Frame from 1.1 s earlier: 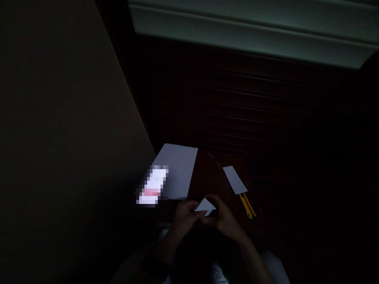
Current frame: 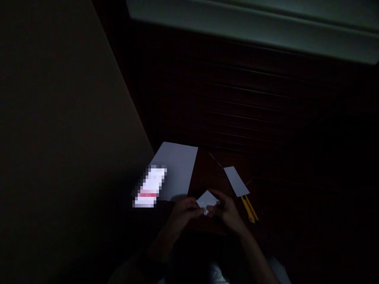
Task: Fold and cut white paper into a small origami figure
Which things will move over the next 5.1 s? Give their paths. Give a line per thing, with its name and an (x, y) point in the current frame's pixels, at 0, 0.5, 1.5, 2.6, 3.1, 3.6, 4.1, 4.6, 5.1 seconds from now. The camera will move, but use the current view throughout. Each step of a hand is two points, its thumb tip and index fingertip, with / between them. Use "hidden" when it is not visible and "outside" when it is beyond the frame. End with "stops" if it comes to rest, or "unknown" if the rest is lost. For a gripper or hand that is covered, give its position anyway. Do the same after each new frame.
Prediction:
small folded white origami paper: (207, 201) (207, 202) (207, 201) (206, 202) (205, 203) (203, 202) (204, 201) (203, 208) (202, 209)
left hand: (204, 210)/(202, 207) (209, 210)/(208, 205) (205, 205)/(205, 208) (206, 206)/(204, 210) (208, 206)/(208, 206) (206, 206)/(204, 204) (202, 197)/(204, 200) stops
right hand: (209, 210)/(209, 192) (208, 215)/(208, 194) (208, 211)/(208, 200) (207, 212)/(208, 201) (206, 214)/(207, 201) (203, 214)/(207, 197) (204, 212)/(207, 195) (212, 207)/(209, 202) (208, 212)/(206, 207)

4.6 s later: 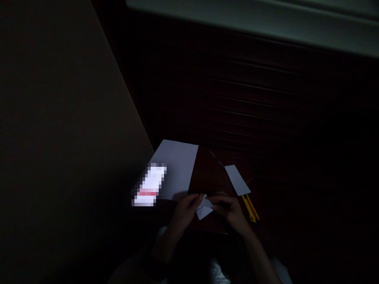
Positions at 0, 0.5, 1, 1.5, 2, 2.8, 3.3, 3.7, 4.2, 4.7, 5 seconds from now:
small folded white origami paper: (204, 207) (203, 209) (202, 211) (205, 211) (205, 212) (207, 216) (209, 221) (209, 222) (207, 218) (209, 222) (209, 223)
left hand: (203, 197)/(206, 199) (204, 199)/(206, 198) (205, 200)/(208, 199) (205, 201)/(208, 195) (205, 201)/(208, 196) (205, 202)/(210, 201) (206, 203)/(209, 206) (208, 204)/(210, 207) (206, 201)/(208, 205) (208, 205)/(210, 209) (207, 206)/(208, 213)
right hand: (214, 206)/(211, 201) (210, 211)/(208, 206) (209, 214)/(207, 211) (210, 205)/(210, 205) (210, 202)/(212, 202) (211, 205)/(213, 203) (211, 210)/(214, 204) (211, 212)/(214, 206) (209, 213)/(209, 208) (208, 215)/(213, 216) (208, 216)/(211, 218)

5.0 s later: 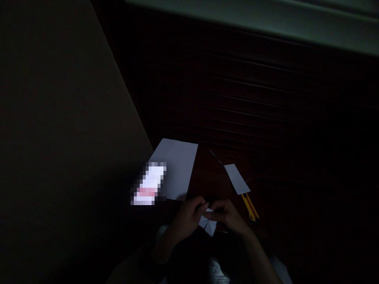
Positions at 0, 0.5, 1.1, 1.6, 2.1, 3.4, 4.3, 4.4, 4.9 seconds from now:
small folded white origami paper: (208, 222) (208, 225) (208, 224) (210, 229) (207, 227) (206, 253) outside outside outside
left hand: (207, 205)/(207, 212) (207, 205)/(204, 214) (206, 206)/(205, 214) (207, 208)/(205, 217) (206, 207)/(204, 216) (202, 236)/(199, 244) outside outside outside
right hand: (208, 215)/(211, 217) (209, 213)/(214, 222) (207, 215)/(211, 221) (209, 216)/(217, 225) (208, 220)/(213, 226) (217, 252)/(213, 233) outside outside outside

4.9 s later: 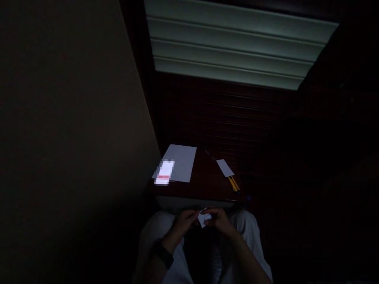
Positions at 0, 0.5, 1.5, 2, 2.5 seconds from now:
right hand: (205, 224)/(203, 214) (204, 229)/(202, 217) (203, 223)/(199, 221) stops

